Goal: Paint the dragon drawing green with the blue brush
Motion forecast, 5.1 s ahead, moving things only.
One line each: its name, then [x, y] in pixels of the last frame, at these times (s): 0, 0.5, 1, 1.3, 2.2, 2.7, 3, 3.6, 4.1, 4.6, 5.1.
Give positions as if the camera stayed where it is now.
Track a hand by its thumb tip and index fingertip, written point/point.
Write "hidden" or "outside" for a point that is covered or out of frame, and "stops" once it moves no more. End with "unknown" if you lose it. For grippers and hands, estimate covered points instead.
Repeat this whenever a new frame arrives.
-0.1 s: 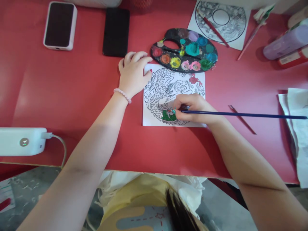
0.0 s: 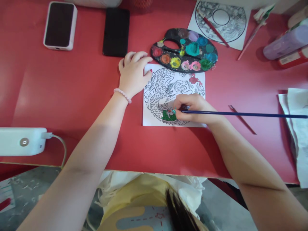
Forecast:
long blue paintbrush: [239, 114] [240, 113] [240, 112] [240, 112] [240, 113] [240, 112] [240, 112] [240, 113] [239, 107] [237, 105] [236, 105]
left hand: [155, 72]/[164, 53] [154, 79]/[164, 54] [155, 72]/[165, 53] [156, 79]/[167, 58] [155, 71]/[160, 54] [155, 72]/[159, 52] [155, 71]/[160, 55] [155, 71]/[162, 55] [153, 71]/[158, 56] [153, 70]/[157, 60] [152, 72]/[158, 60]

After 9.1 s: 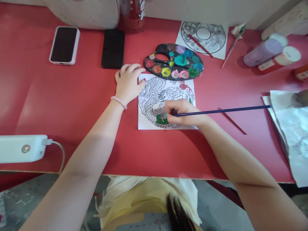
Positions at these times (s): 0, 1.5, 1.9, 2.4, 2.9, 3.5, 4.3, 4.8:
long blue paintbrush: [217, 111] [220, 111] [220, 111] [220, 112] [221, 108] [221, 107] [219, 110] [240, 92]
right hand: [169, 116]/[174, 117] [169, 116]/[175, 116] [169, 116]/[175, 117] [170, 117]/[175, 116] [171, 116]/[176, 116] [171, 115]/[177, 115] [169, 116]/[175, 116] [209, 69]/[208, 77]

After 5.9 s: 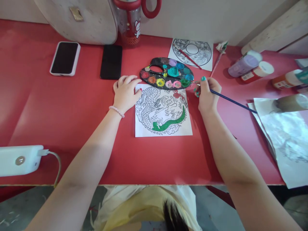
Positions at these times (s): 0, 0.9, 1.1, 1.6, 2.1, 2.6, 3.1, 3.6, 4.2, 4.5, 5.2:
long blue paintbrush: [223, 97] [203, 110] [204, 111] [204, 111] [206, 109] [205, 110] [206, 111] [206, 110] [207, 110] stops
right hand: [200, 77]/[197, 85] [159, 118]/[171, 120] [159, 118]/[172, 120] [160, 119]/[172, 120] [159, 120]/[173, 120] [160, 120]/[171, 122] [160, 119]/[171, 122] [161, 120]/[170, 122] [160, 120]/[170, 122] stops

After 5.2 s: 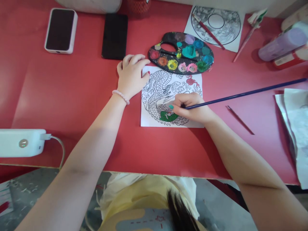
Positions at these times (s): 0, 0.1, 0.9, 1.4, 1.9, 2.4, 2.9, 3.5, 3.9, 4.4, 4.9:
left hand: [152, 72]/[153, 62] [152, 72]/[154, 61] [154, 74]/[159, 56] [151, 74]/[157, 61] [150, 74]/[157, 65] [152, 77]/[160, 65] [151, 74]/[159, 65] [150, 74]/[159, 66] [150, 74]/[158, 66] [150, 74]/[160, 66] [151, 74]/[161, 65]

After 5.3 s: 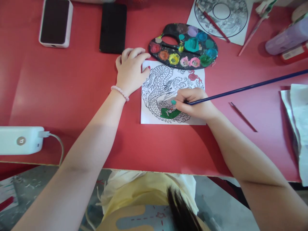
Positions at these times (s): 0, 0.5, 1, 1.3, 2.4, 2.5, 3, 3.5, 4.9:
long blue paintbrush: [240, 89] [240, 89] [240, 89] [239, 89] [239, 89] [239, 89] [239, 92] [238, 90] [236, 99]
left hand: [152, 70]/[163, 58] [151, 69]/[159, 58] [148, 69]/[152, 58] stops
right hand: [168, 104]/[187, 106] [169, 104]/[186, 106] [169, 106]/[186, 108] [169, 105]/[186, 107] [167, 105]/[187, 106] [167, 105]/[187, 106] [167, 107]/[186, 108] [167, 107]/[185, 109] [165, 106]/[181, 109]

